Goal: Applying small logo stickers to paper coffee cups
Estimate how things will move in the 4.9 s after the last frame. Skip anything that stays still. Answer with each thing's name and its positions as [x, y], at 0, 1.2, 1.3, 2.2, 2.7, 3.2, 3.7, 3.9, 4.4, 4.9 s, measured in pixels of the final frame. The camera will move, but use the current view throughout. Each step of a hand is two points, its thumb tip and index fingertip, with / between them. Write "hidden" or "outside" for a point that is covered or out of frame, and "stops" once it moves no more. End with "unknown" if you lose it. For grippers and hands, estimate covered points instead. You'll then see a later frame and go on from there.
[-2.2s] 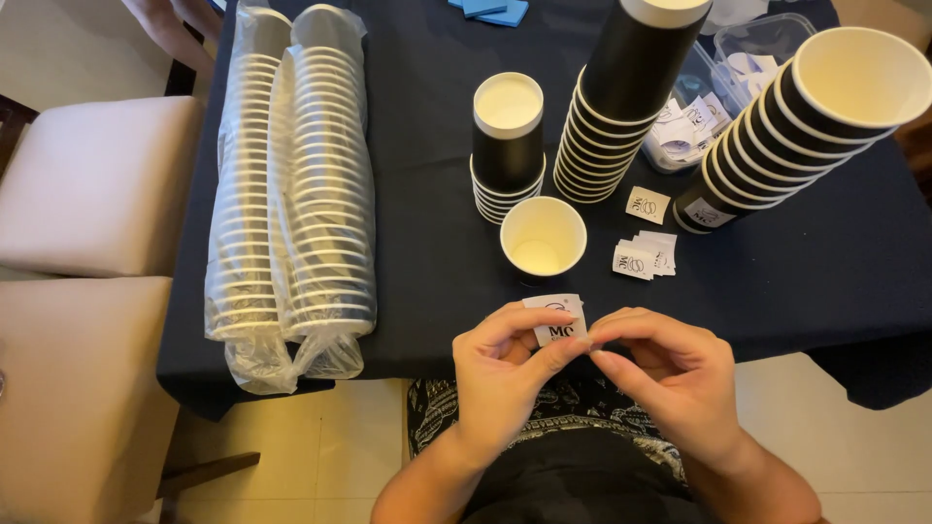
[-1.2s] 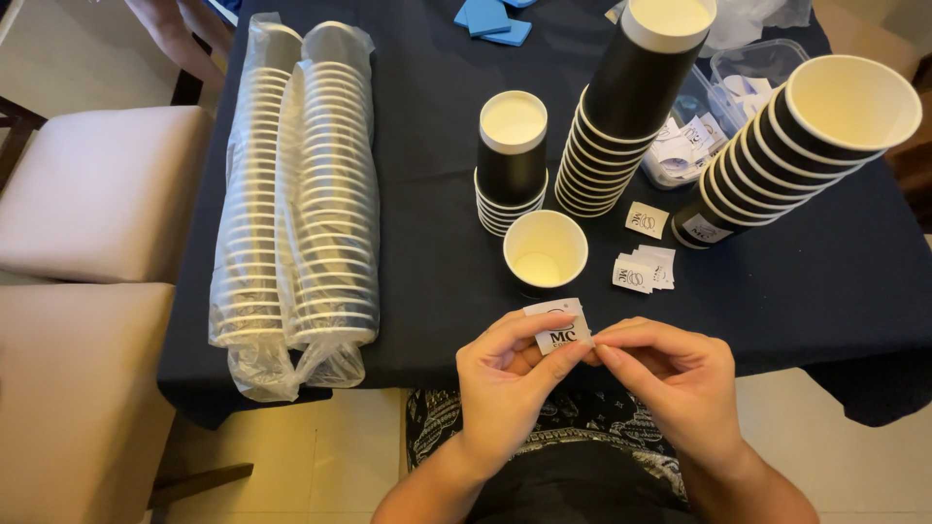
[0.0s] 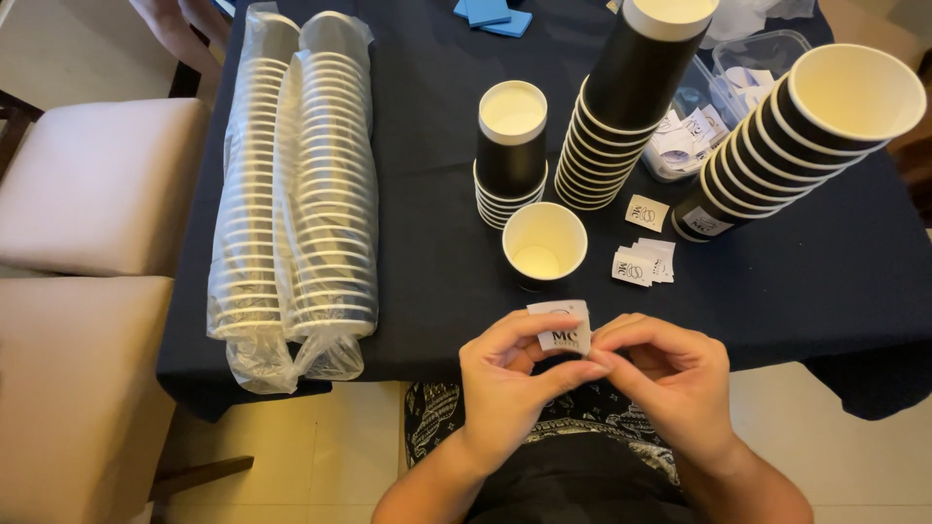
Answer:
black paper cup: [545, 247] [545, 247] [545, 247] [545, 247] [548, 266] [552, 283] [572, 302] [571, 306] [573, 309] [577, 318]
white MC logo sticker: [562, 327] [598, 296] [640, 307] [635, 312] [657, 212] [632, 258] [598, 316] [582, 325] stops
left hand: [598, 372]/[575, 325] [568, 310]/[567, 312] [620, 328]/[613, 313] [620, 333]/[605, 311] [573, 296]/[514, 235] [572, 315]/[509, 249] [552, 313]/[550, 259] [544, 313]/[553, 262] [565, 320]/[561, 272] [558, 319]/[558, 276]
right hand: [595, 355]/[597, 355] outside outside [652, 315]/[655, 311] [577, 316]/[656, 238] [551, 351]/[654, 277] [609, 314]/[618, 311] [592, 322]/[610, 332] [586, 324]/[607, 338] [574, 311]/[619, 330]

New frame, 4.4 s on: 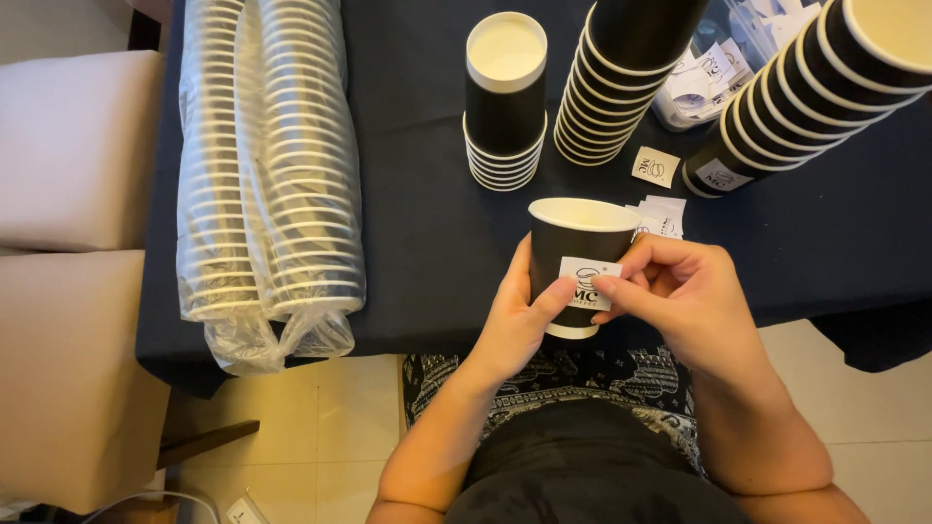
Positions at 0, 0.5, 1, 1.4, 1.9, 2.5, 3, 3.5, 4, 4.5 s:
black paper cup: [580, 265] [584, 275] [590, 274] [615, 230] outside outside stops
black paper cup: [505, 82] [505, 82] [505, 82] [505, 82] [505, 82] [555, 114] [633, 96] [562, 267] [552, 199] [557, 197]
left hand: [571, 278]/[565, 225] [563, 277]/[562, 229] [555, 284]/[552, 226] [538, 267]/[553, 189] [537, 141]/[430, 68] [568, 151]/[515, 86] [534, 159]/[493, 103] [594, 277]/[552, 194] [592, 238]/[518, 167] [564, 267]/[554, 250]
right hand: [595, 281]/[618, 296] [581, 267]/[629, 287] [595, 277]/[639, 298] [588, 285]/[682, 139] outside [549, 176]/[576, 88] [619, 186]/[669, 73] [599, 201]/[572, 196] [640, 227]/[648, 198] [652, 212]/[659, 209]

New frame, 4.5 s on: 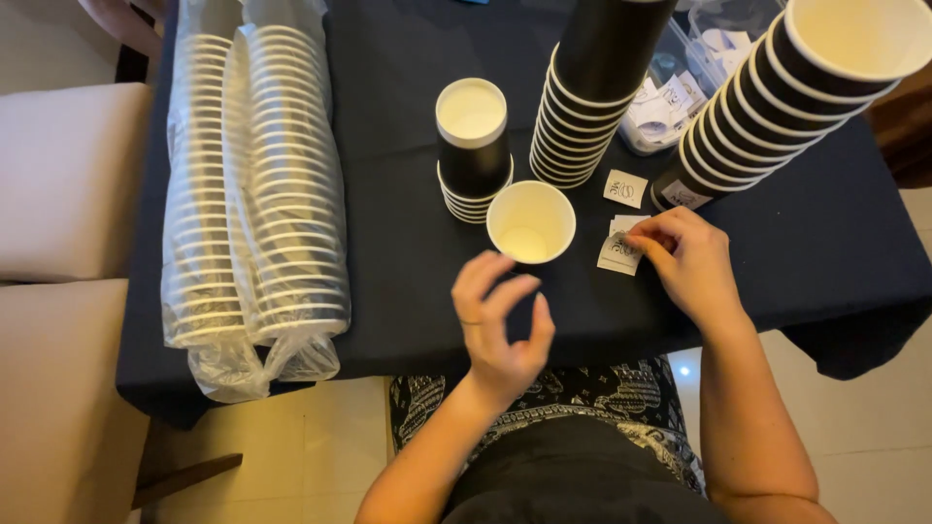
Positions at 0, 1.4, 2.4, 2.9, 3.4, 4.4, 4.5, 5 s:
white MC logo sticker: [622, 246] [581, 284] [554, 298] stops
left hand: [541, 295]/[531, 279] [572, 303]/[576, 295] [581, 325]/[558, 291] [579, 327]/[555, 291] [578, 329]/[555, 293] stops
right hand: [625, 238]/[631, 235] [584, 313]/[590, 308] [588, 327]/[588, 329] stops

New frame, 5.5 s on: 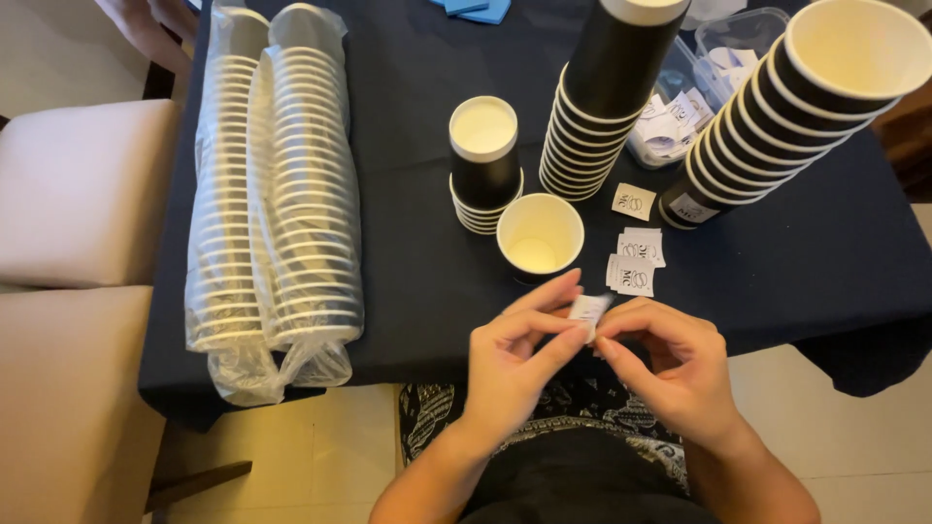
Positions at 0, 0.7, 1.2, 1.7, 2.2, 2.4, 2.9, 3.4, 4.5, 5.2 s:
black paper cup: [540, 239] [540, 239] [540, 239] [540, 239] [530, 259] [549, 282] [563, 301] stops
white MC logo sticker: [588, 311] [638, 277] [647, 276] [619, 308] [637, 222] [617, 307] [581, 317] [578, 318] [572, 333] [574, 339]
left hand: [582, 333]/[583, 324] [617, 298]/[612, 292] [647, 311]/[633, 293] [572, 334]/[554, 312] [557, 277]/[497, 242] [546, 287]/[531, 247] [540, 296]/[541, 256] [565, 320]/[540, 264] [598, 348]/[525, 260] [589, 345]/[522, 257]
right hand: [603, 340]/[600, 339] [875, 132]/[875, 129] [798, 250]/[779, 261] [642, 307]/[644, 301] [609, 305]/[659, 244] [641, 295]/[645, 285] [600, 301]/[608, 303] [593, 303]/[600, 304] [580, 319]/[574, 308] [589, 320]/[587, 318]

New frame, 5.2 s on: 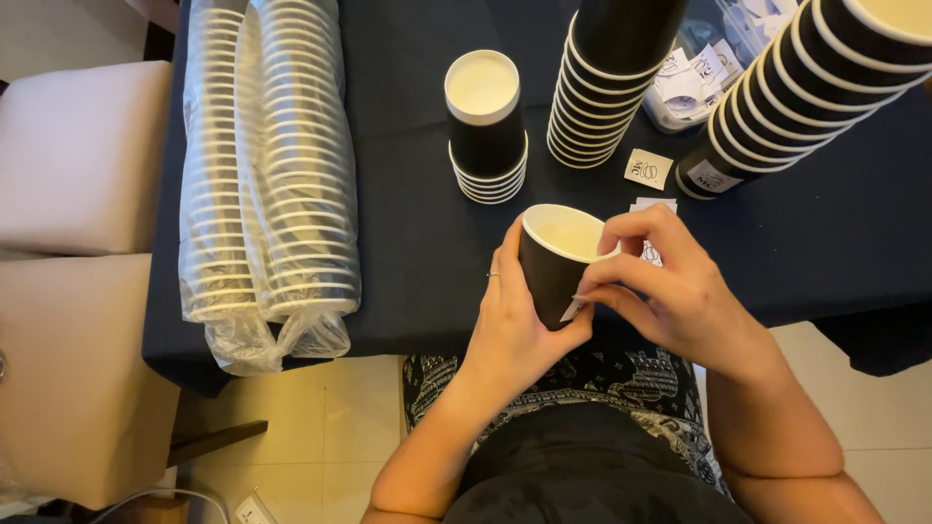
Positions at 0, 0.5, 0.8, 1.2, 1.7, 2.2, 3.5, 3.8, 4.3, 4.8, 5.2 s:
black paper cup: [564, 265] [567, 271] [575, 274] [585, 273] [571, 244] hidden outside outside [931, 53] outside [920, 30]
white MC logo sticker: [574, 304] [578, 283] [582, 286] [595, 291] [578, 271] hidden [911, 81] [913, 89] [903, 101] hidden hidden
left hand: [590, 311]/[522, 217] [555, 273]/[541, 221] [544, 272]/[544, 223] [550, 283]/[540, 227] [529, 248]/[536, 192] [523, 178]/[409, 94] [517, 182]/[443, 104] [516, 187]/[440, 110] [516, 183]/[445, 113] stops
right hand: [589, 284]/[587, 282] [643, 259]/[653, 254] [614, 249]/[661, 253] [564, 273]/[649, 240] [580, 260]/[662, 169] unknown

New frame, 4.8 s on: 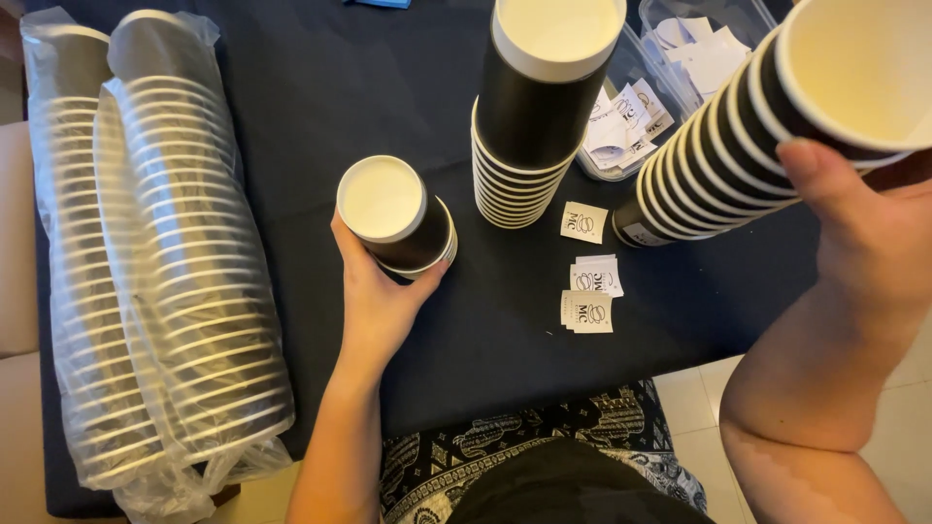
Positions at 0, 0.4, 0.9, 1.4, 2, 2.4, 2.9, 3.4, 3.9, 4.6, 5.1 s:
black paper cup: [862, 80] [844, 87] [844, 87] [844, 87] hidden hidden hidden hidden hidden hidden hidden
white MC logo sticker: [590, 311] [590, 311] [592, 307] [569, 315] [533, 365] [523, 364] [511, 375] [511, 380] [512, 385] [515, 390] [525, 380]
left hand: [445, 260]/[356, 193] [443, 260]/[358, 195] [422, 287]/[354, 275] [566, 344]/[563, 323] [526, 388]/[527, 376] [538, 397]/[517, 363] [541, 406]/[505, 364] [545, 411]/[504, 367] [546, 415]/[506, 373] [547, 420]/[507, 378] [558, 415]/[532, 372]
right hand: [791, 143]/[859, 60] [731, 212]/[882, 102] [593, 311]/[602, 283] [603, 291]/[589, 290] [529, 384]/[533, 368] [542, 388]/[541, 382] [541, 407]/[538, 407] [545, 412]/[539, 413] [548, 417]/[543, 418] [550, 420]/[546, 423] [554, 414]/[550, 415]

